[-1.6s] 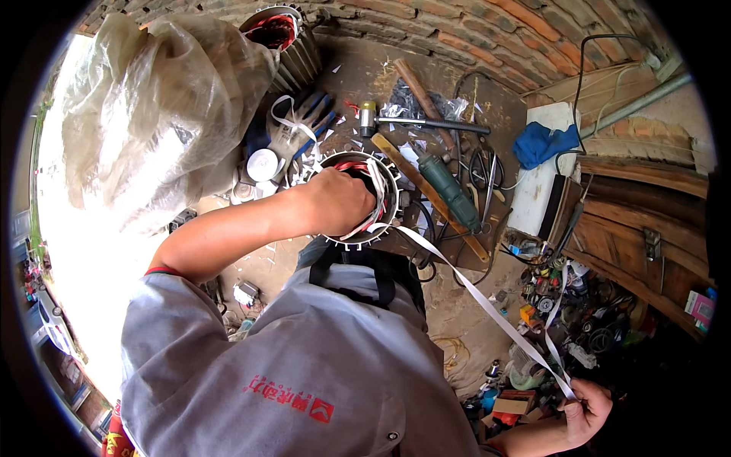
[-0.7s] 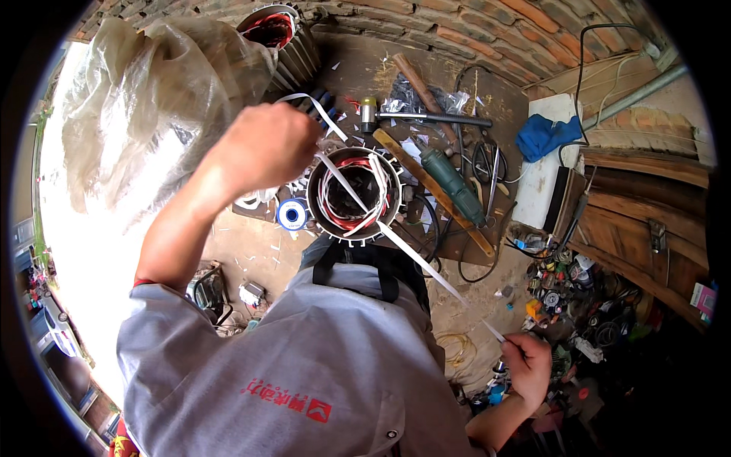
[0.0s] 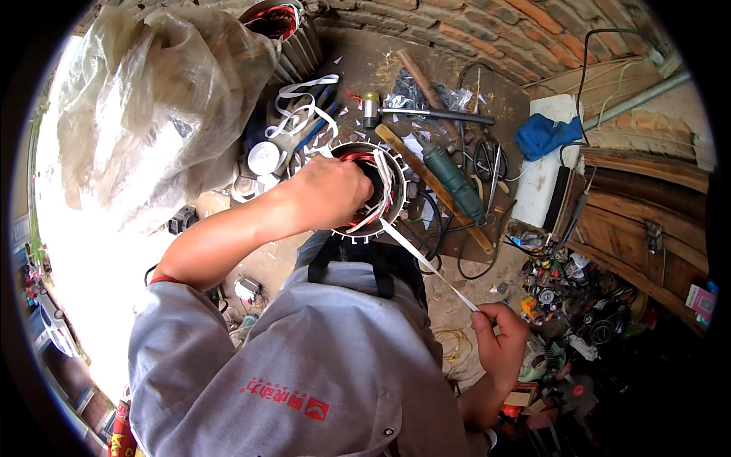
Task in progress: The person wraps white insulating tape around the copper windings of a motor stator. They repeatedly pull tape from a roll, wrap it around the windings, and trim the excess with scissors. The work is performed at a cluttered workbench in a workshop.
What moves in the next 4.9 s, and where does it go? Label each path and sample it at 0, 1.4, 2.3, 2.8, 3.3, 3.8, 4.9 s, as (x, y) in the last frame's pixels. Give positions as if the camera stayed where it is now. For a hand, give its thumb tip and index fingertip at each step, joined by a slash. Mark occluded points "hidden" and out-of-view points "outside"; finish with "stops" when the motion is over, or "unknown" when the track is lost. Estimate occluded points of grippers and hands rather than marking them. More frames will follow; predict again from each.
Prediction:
white insulating tape strip: (411, 249) (393, 218) (374, 208) (377, 230) (382, 229) (372, 220) (405, 222)
left hand: (349, 203)/(342, 199) (377, 213)/(379, 207) (381, 182)/(367, 195) (366, 240)/(369, 221) (367, 215)/(365, 209) (375, 207)/(378, 203) (361, 238)/(358, 232)
right hand: (473, 314)/(478, 311) (405, 219)/(413, 217) (384, 214)/(386, 200) (378, 233)/(378, 233) (376, 228)/(386, 228) (382, 228)/(382, 223) (426, 246)/(414, 258)

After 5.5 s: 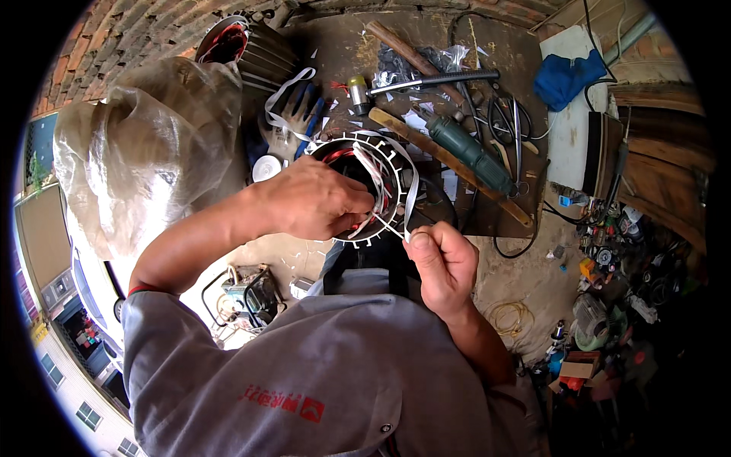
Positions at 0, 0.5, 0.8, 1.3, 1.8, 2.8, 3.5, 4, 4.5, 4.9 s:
white insulating tape strip: (394, 230) (394, 221) (386, 156) (372, 185) (383, 189) (371, 193) (368, 202) (380, 231) (383, 222) (380, 199)
left hand: (354, 222)/(348, 214) (386, 218)/(382, 206) (394, 210)/(390, 194) (378, 213)/(380, 201) (367, 192)/(369, 193) (365, 207)/(366, 200) (357, 210)/(360, 203) (362, 205)/(356, 221) (354, 212)/(346, 210) (382, 197)/(374, 214)
right hand: (415, 236)/(420, 255) (392, 238)/(412, 234) (405, 135)/(413, 117) (378, 204)/(392, 180) (395, 190)/(397, 185) (379, 221)/(384, 214) (388, 209)/(397, 207) (395, 242)/(396, 250) (395, 237)/(401, 246) (380, 234)/(387, 243)

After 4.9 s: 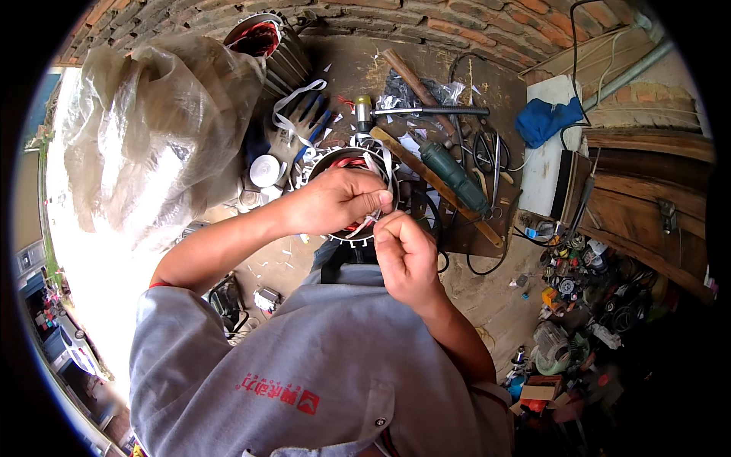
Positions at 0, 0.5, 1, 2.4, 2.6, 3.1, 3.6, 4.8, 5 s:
white insulating tape strip: (384, 203) (375, 217) (381, 214) (410, 212) (404, 246) (396, 244) (395, 243) (402, 245) (410, 250)
flat bamboo stick: (437, 184) (437, 184) (437, 184) (437, 184) (437, 184) (438, 187) (489, 243) (423, 227) (401, 232)
left hand: (385, 202)/(374, 217) (425, 277)/(420, 256) (364, 229)/(358, 220) (385, 244)/(386, 219) (382, 241)/(384, 228) (377, 236)/(378, 227) (375, 237)/(376, 226) (398, 254)/(398, 237) (401, 255)/(399, 240)
right hand: (382, 234)/(387, 242) (381, 226)/(390, 211) (398, 212)/(402, 209) (396, 242)/(395, 230) (452, 252)/(450, 241) (482, 242)/(491, 232) (528, 303)/(535, 292) (449, 218)/(441, 255) (399, 240)/(412, 260)

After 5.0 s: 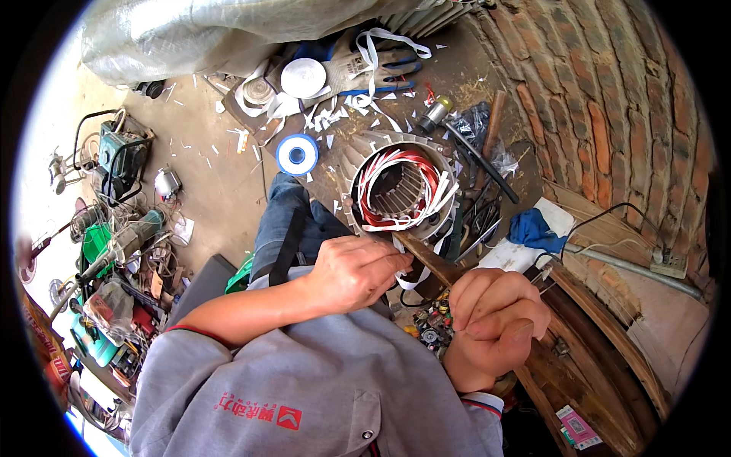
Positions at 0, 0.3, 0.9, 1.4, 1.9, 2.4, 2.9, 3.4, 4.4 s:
white insulating tape strip: (407, 274) (408, 280) (409, 272) (402, 268) (406, 269) (396, 272) (392, 275) (433, 314) (394, 322)
flat bamboo stick: (497, 308) (481, 306) (466, 309) (517, 316) (567, 296) (493, 212) (490, 233) stops
left hand: (392, 271)/(405, 261) (392, 272)/(403, 262) (392, 272)/(402, 262) (385, 273)/(397, 262) (387, 280)/(399, 270) (374, 280)/(385, 274) (372, 284)/(381, 277) (466, 223)/(493, 254) (389, 292)/(374, 302)
right hand: (521, 331)/(481, 329) (492, 329)/(464, 331) (467, 318)/(439, 327) (568, 349)/(514, 345) (588, 273)/(564, 279) (470, 225)/(468, 229) (429, 259)/(404, 259) (392, 373)/(382, 362) (432, 383)/(425, 382)

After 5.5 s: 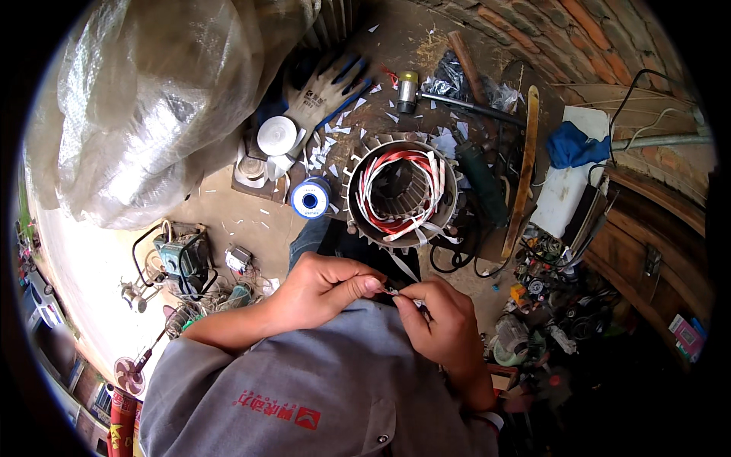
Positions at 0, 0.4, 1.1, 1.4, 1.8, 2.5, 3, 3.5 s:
white insulating tape strip: (405, 267) (409, 273) (425, 233) (423, 236) (417, 235) (452, 251) (510, 285) (473, 324)
thin copper threading wire: (387, 290) (400, 287) (377, 281) (365, 249) (386, 220) (441, 144) (431, 141) (425, 140)
left hand: (375, 286)/(383, 279) (368, 258)/(391, 276) (366, 274)/(378, 279) (356, 254)/(366, 250) (388, 208)/(381, 208) (434, 101)/(428, 95) (555, 288)/(635, 157) (404, 150)/(422, 134)
right hand: (396, 301)/(407, 298) (426, 286)/(434, 283) (441, 227)/(450, 236) (427, 246)/(435, 245) (404, 248)/(411, 243) (424, 247)/(476, 239) (522, 304)/(524, 307) outside/(588, 450)

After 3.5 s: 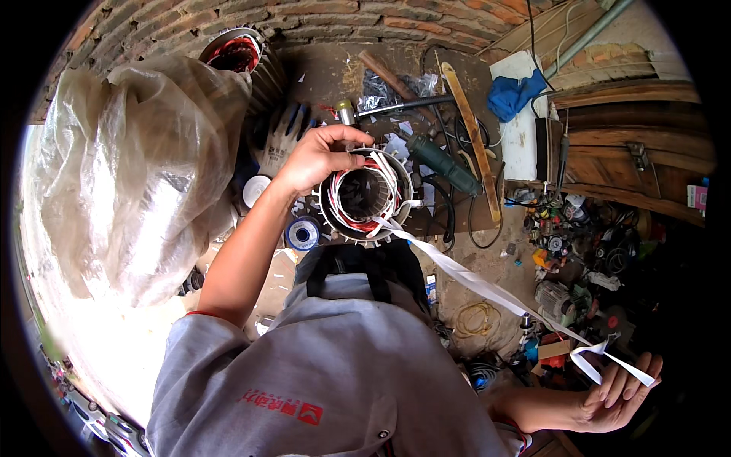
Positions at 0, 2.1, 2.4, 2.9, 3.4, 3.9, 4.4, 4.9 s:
white insulating tape strip: (485, 288) (512, 164) (514, 174) (530, 194) (438, 188) (416, 191) (425, 200) (413, 189)
left hand: (359, 163)/(369, 145) (367, 184)/(357, 180) (379, 188)/(376, 172) (363, 187)/(353, 188) (354, 177)/(343, 177) (411, 200)/(406, 203) (408, 208)/(402, 203) (398, 192)/(393, 180)
right hand: (643, 385)/(658, 352) (684, 204)/(677, 201) (686, 210)/(676, 209) (694, 232)/(685, 232) (482, 210)/(480, 208) (384, 177)/(399, 190) (396, 189)/(409, 196) (405, 182)/(422, 189)

